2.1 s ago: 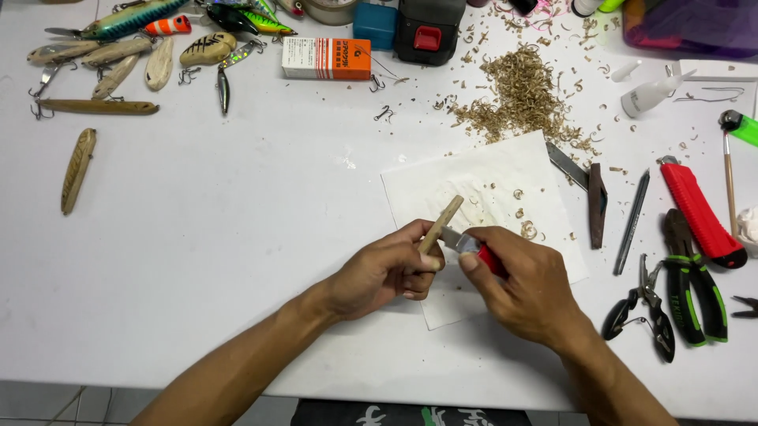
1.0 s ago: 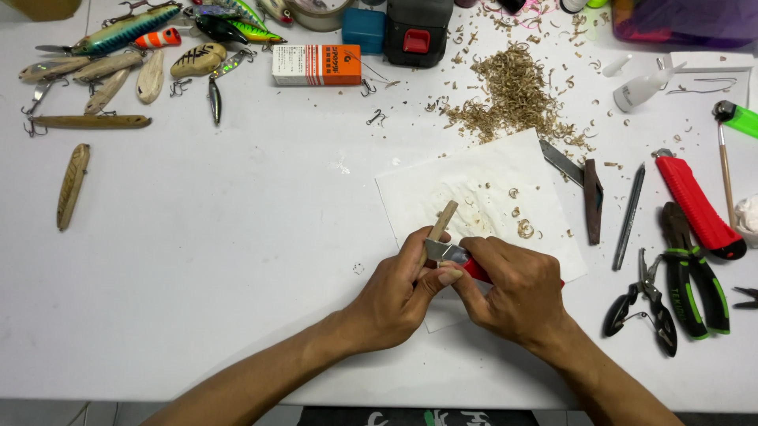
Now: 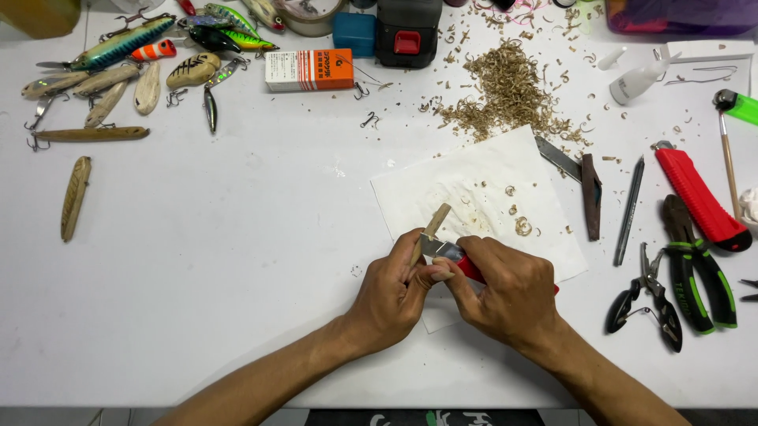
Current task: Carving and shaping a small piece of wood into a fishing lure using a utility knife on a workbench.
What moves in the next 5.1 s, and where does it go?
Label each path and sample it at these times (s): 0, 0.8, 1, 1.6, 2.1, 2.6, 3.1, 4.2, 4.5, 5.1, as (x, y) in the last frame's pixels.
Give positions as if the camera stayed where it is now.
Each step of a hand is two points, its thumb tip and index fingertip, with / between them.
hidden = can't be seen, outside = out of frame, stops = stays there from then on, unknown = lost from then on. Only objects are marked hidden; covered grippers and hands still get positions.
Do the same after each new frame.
red utility knife with extended blade: (473, 266) (497, 240) (509, 221) (479, 261) (474, 269) (474, 270) (473, 268) (478, 255) (506, 238) (468, 266)
left hand: (440, 267)/(438, 248) (451, 263)/(450, 247) (433, 250)/(455, 246) (447, 284)/(452, 236) (458, 279)/(463, 242) (458, 275)/(457, 239) (451, 273)/(449, 234) (450, 259)/(440, 265) (470, 288)/(424, 275) (469, 305)/(443, 215)
right hand: (444, 261)/(464, 259) (477, 232)/(486, 246) (504, 214)/(491, 202) (448, 262)/(459, 246) (455, 272)/(465, 263) (452, 271)/(468, 265) (440, 274)/(472, 271) (451, 249)/(479, 264) (483, 232)/(505, 255) (442, 273)/(461, 263)

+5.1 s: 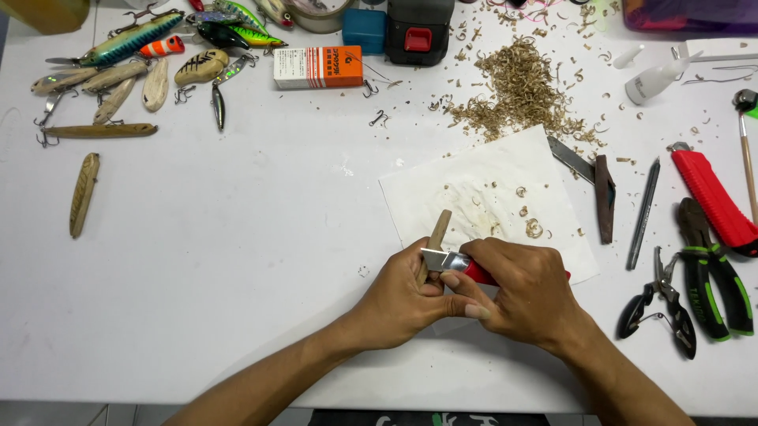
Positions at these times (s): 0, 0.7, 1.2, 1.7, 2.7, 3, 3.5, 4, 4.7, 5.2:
red utility knife with extended blade: (478, 270) (485, 264) (507, 250) (479, 271) (498, 260) (479, 272) (480, 272) (480, 269) (481, 265) (481, 262)
left hand: (479, 310)/(453, 217) (466, 286)/(423, 291) (481, 305)/(415, 282) (483, 308)/(448, 278) (472, 311)/(415, 271) (480, 320)/(472, 252) (471, 296)/(451, 224) (469, 293)/(450, 275) (461, 281)/(417, 287) (465, 277)/(417, 285)
right hand: (451, 276)/(470, 266) (455, 264)/(492, 272) (481, 245)/(502, 264) (449, 276)/(464, 259) (473, 260)/(481, 255) (453, 278)/(466, 264) (453, 275)/(475, 269) (450, 270)/(478, 270) (450, 262)/(484, 275) (453, 257)/(488, 274)

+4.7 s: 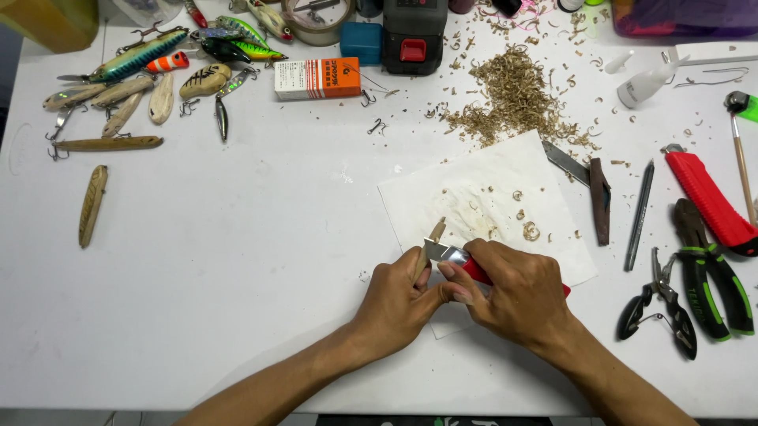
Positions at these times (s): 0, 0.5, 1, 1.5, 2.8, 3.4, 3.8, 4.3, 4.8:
red utility knife with extended blade: (477, 267) (477, 265) (502, 254) (477, 271) (516, 240) (479, 269) (478, 268) (481, 265) (498, 250)
left hand: (458, 284)/(415, 290) (462, 280)/(415, 289) (476, 317)/(440, 278) (473, 299)/(460, 270) (477, 313)/(414, 282) (481, 312)/(461, 269) (472, 295)/(438, 282) (467, 287)/(418, 289) (473, 285)/(448, 234)
right hand: (447, 265)/(481, 277) (449, 260)/(485, 276) (477, 251)/(496, 258) (453, 276)/(473, 272) (494, 229)/(512, 256) (454, 280)/(473, 267) (450, 270)/(478, 270) (455, 263)/(487, 274) (470, 242)/(496, 251)

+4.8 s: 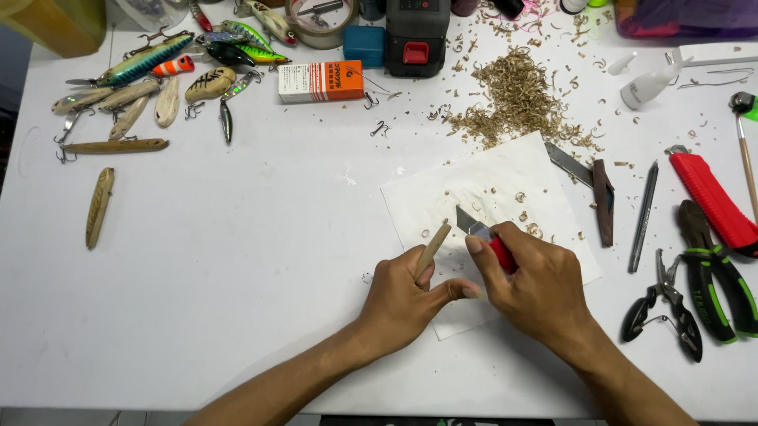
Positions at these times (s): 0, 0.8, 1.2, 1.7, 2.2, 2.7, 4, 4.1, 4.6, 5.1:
wooden lure blank: (431, 252) (429, 258) (425, 259) (432, 253) (427, 259) (433, 254) (448, 286) (447, 291) (443, 267) (435, 266)
red utility knife with extended blade: (501, 252) (485, 266) (500, 255) (486, 265) (489, 266) (513, 250) (526, 257) (526, 259) (533, 250) (527, 252)
left hand: (475, 287)/(450, 236) (480, 290)/(412, 291) (464, 275)/(449, 274) (479, 296)/(419, 286) (475, 284)/(412, 291) (480, 299)/(420, 288) (411, 232)/(440, 307) (406, 226)/(449, 313) (385, 202)/(462, 288) (385, 200)/(460, 288)
right hand: (473, 245)/(498, 253) (458, 265)/(487, 272) (474, 245)/(501, 258) (458, 268)/(487, 272) (458, 264)/(489, 273) (487, 244)/(504, 250) (484, 255)/(467, 241) (475, 257)/(477, 267) (489, 236)/(476, 250) (481, 245)/(471, 253)

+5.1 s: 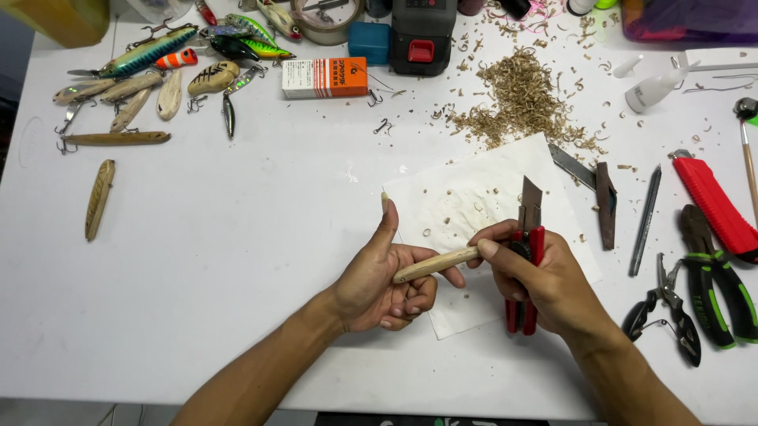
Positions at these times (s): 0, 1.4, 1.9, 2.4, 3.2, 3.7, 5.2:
wooden lure blank: (437, 264) (440, 251) (440, 250) (439, 248) (433, 250) (429, 246) (441, 265)
red utility knife with extended blade: (529, 252) (484, 275) (484, 275) (483, 272) (482, 268) (481, 261) (531, 253)
left hand: (388, 197)/(461, 287) (472, 295)/(454, 279) (469, 290)/(457, 230) (453, 283)/(433, 282) (452, 274)/(419, 285) (454, 266)/(416, 278) (427, 250)/(449, 284)
right hand: (483, 244)/(473, 252) (460, 280)/(471, 268) (460, 281)/(475, 273) (452, 281)/(474, 268) (455, 264)/(481, 271) (456, 257)/(476, 260) (495, 243)/(472, 232)

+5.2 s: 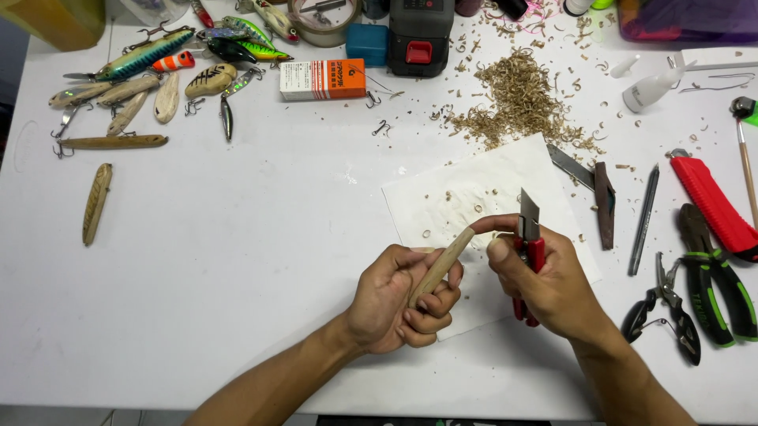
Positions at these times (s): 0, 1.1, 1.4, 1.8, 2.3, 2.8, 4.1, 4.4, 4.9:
wooden lure blank: (441, 267) (436, 256) (436, 257) (434, 262) (431, 260) (434, 266) (435, 253) stops
red utility knife with extended blade: (531, 254) (482, 278) (481, 278) (485, 274) (484, 272) (497, 259) (479, 279) stops
left hand: (426, 252)/(449, 287) (485, 319)/(468, 279) (485, 305)/(458, 304) (478, 291)/(416, 293) (472, 286)/(410, 293) (471, 279)/(412, 302) (485, 308)/(450, 306) (482, 302)/(471, 238) (478, 301)/(454, 305)
right hand: (495, 245)/(471, 233) (459, 281)/(470, 269) (463, 287)/(470, 270) (457, 284)/(477, 270) (458, 274)/(479, 272) (470, 253)/(497, 268) (460, 284)/(478, 282) (459, 285)/(479, 279) (452, 291)/(480, 282)

